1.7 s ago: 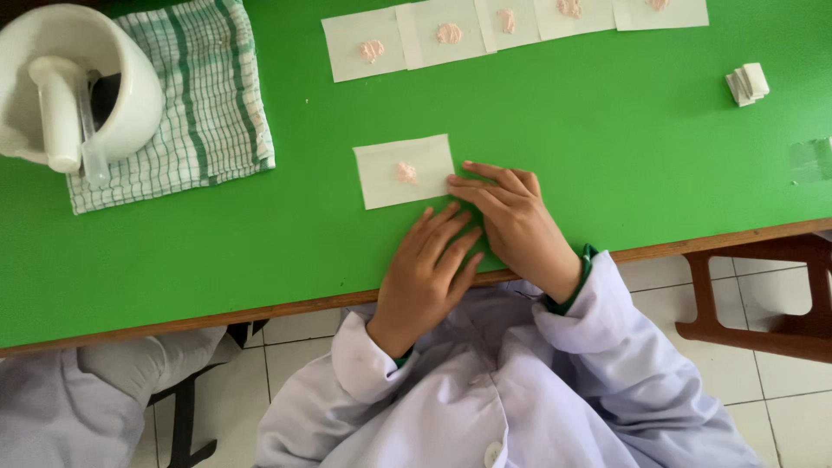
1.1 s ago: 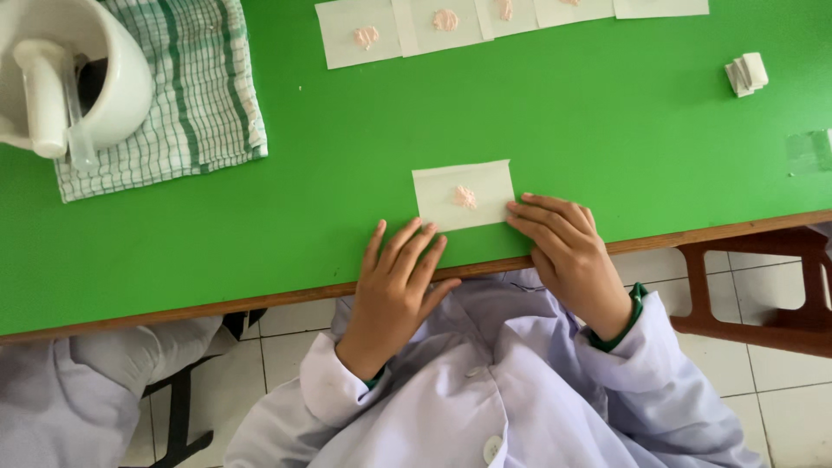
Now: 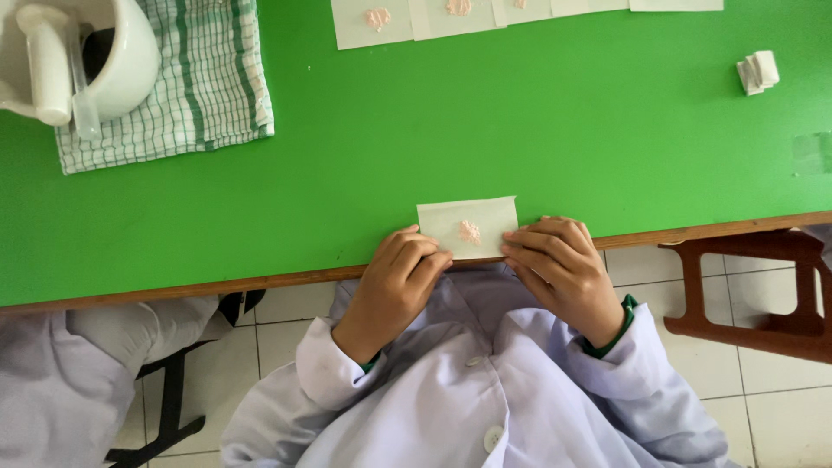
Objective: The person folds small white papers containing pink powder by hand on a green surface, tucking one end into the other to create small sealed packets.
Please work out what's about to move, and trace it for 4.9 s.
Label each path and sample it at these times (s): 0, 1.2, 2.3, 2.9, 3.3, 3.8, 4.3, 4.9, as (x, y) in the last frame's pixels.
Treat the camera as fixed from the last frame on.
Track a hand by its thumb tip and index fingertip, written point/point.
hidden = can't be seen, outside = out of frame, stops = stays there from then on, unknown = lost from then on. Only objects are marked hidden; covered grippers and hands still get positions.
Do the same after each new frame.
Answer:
white paper with pink powder: (468, 229) (473, 205) (475, 204) (476, 196) (479, 197) (473, 200) stops
left hand: (452, 263)/(449, 258) (453, 227)/(449, 224) (449, 205)/(445, 184) (451, 202)/(444, 169) (450, 205)/(447, 179) stops
right hand: (508, 260)/(503, 255) (500, 260)/(497, 249) (458, 255)/(465, 220) (459, 255)/(464, 222) (458, 258)/(464, 223) (454, 256)/(459, 223) stops

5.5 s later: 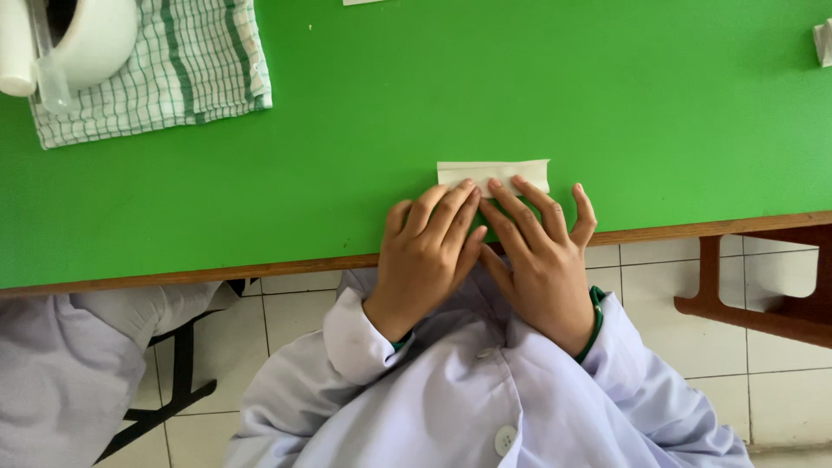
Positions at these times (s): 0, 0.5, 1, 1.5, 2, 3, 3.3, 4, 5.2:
left hand: (489, 227)/(483, 190) (494, 238)/(478, 190) (464, 177)/(453, 138) (465, 180)/(457, 178) (484, 196)/(475, 181) (473, 199)/(478, 182) (473, 195)/(479, 180) (478, 195)/(481, 176) (470, 199)/(465, 154)
right hand: (476, 237)/(479, 203) (491, 242)/(509, 204) (495, 237)/(508, 194) (496, 231)/(509, 188) (497, 227)/(513, 184) (477, 204)/(488, 162) (474, 203)/(492, 156) (519, 185)/(547, 140) (468, 213)/(488, 157)

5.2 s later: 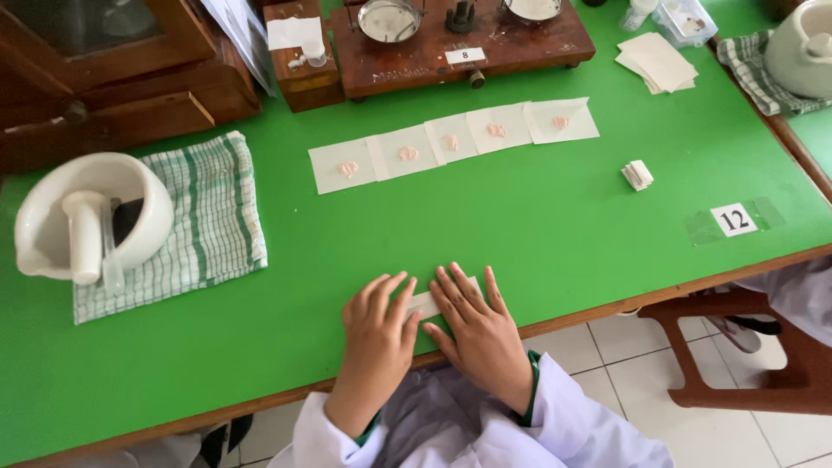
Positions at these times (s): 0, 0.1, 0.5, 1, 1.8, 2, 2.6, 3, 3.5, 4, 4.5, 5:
left hand: (421, 317)/(412, 284) (421, 306)/(419, 276) (425, 301)/(420, 300) (424, 303)/(422, 299) (424, 302)/(424, 302) (451, 324)/(437, 293) (441, 314)/(434, 303) (446, 315)/(434, 305) (442, 316)/(435, 309) (441, 315)/(436, 305) (437, 316)/(441, 313) (434, 316)/(446, 302)
right hand: (422, 328)/(429, 284) (429, 320)/(429, 281) (444, 317)/(431, 285) (439, 294)/(438, 295) (438, 297)/(440, 288) (439, 298)/(444, 291) (437, 300)/(446, 301) (447, 305)/(446, 299) (455, 309)/(454, 308) stops

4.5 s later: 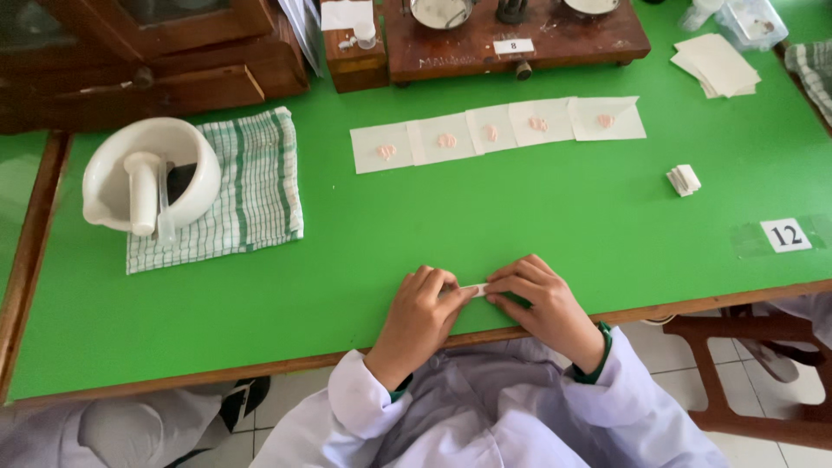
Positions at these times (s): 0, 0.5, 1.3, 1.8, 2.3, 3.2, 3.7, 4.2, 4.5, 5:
left hand: (467, 299)/(471, 297) (465, 299)/(478, 286) (471, 304)/(474, 295) (474, 302)/(480, 291) (470, 305)/(480, 288) stops
right hand: (492, 297)/(489, 295) (490, 298)/(484, 292) (511, 267)/(543, 209) (493, 294)/(485, 284) (491, 299)/(487, 289) (490, 297)/(485, 286) (494, 298)/(489, 292) (504, 294)/(502, 274) (501, 297)/(498, 277) (505, 291)/(497, 283)

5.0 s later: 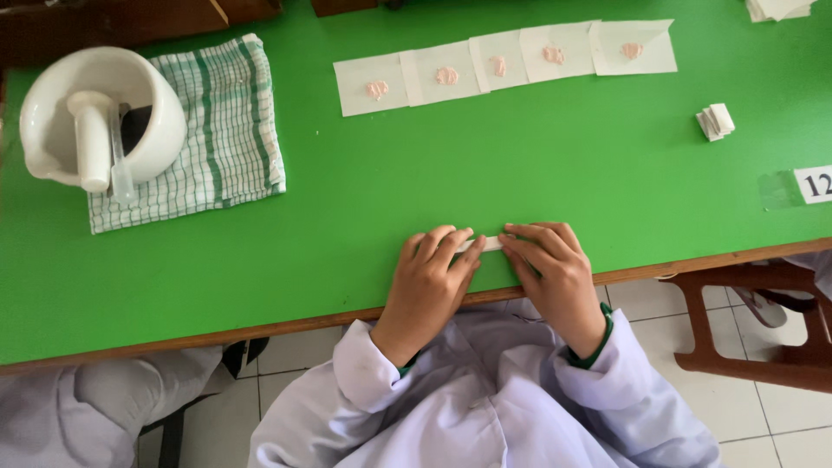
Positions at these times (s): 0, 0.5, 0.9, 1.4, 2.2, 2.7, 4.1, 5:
left hand: (477, 263)/(485, 241) (477, 254)/(485, 248) (476, 254)/(486, 249) (469, 255)/(485, 249) (466, 255)/(480, 252) (468, 257)/(482, 251) (487, 267)/(486, 225) (492, 268)/(491, 220)
right hand: (508, 248)/(500, 240) (509, 250)/(504, 249) (513, 250)/(507, 251) (525, 258)/(510, 251) (479, 266)/(483, 229) (485, 268)/(491, 229) (499, 258)/(503, 221) (493, 257)/(505, 220)

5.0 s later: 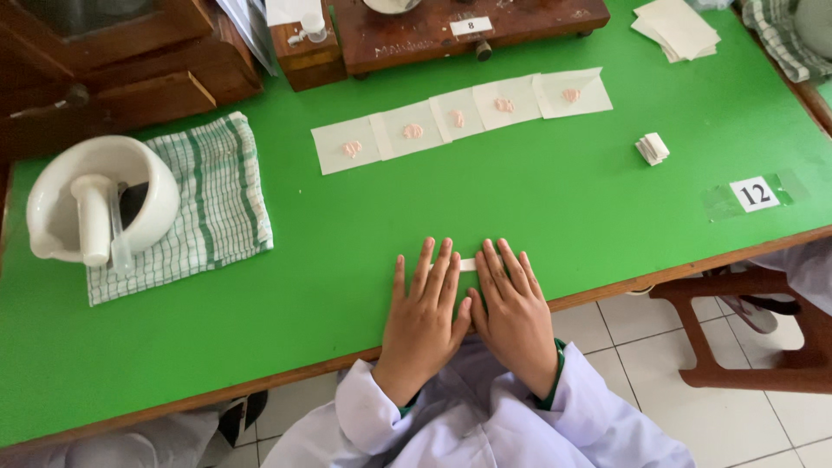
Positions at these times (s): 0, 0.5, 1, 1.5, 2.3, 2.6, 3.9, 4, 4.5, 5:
left hand: (469, 299)/(463, 254) (468, 300)/(454, 255) (469, 299)/(449, 253) (452, 293)/(449, 257) (468, 296)/(457, 255) (469, 301)/(453, 261) (459, 310)/(440, 269) (456, 307)/(435, 267) (426, 301)/(420, 267) (435, 295)/(439, 252)

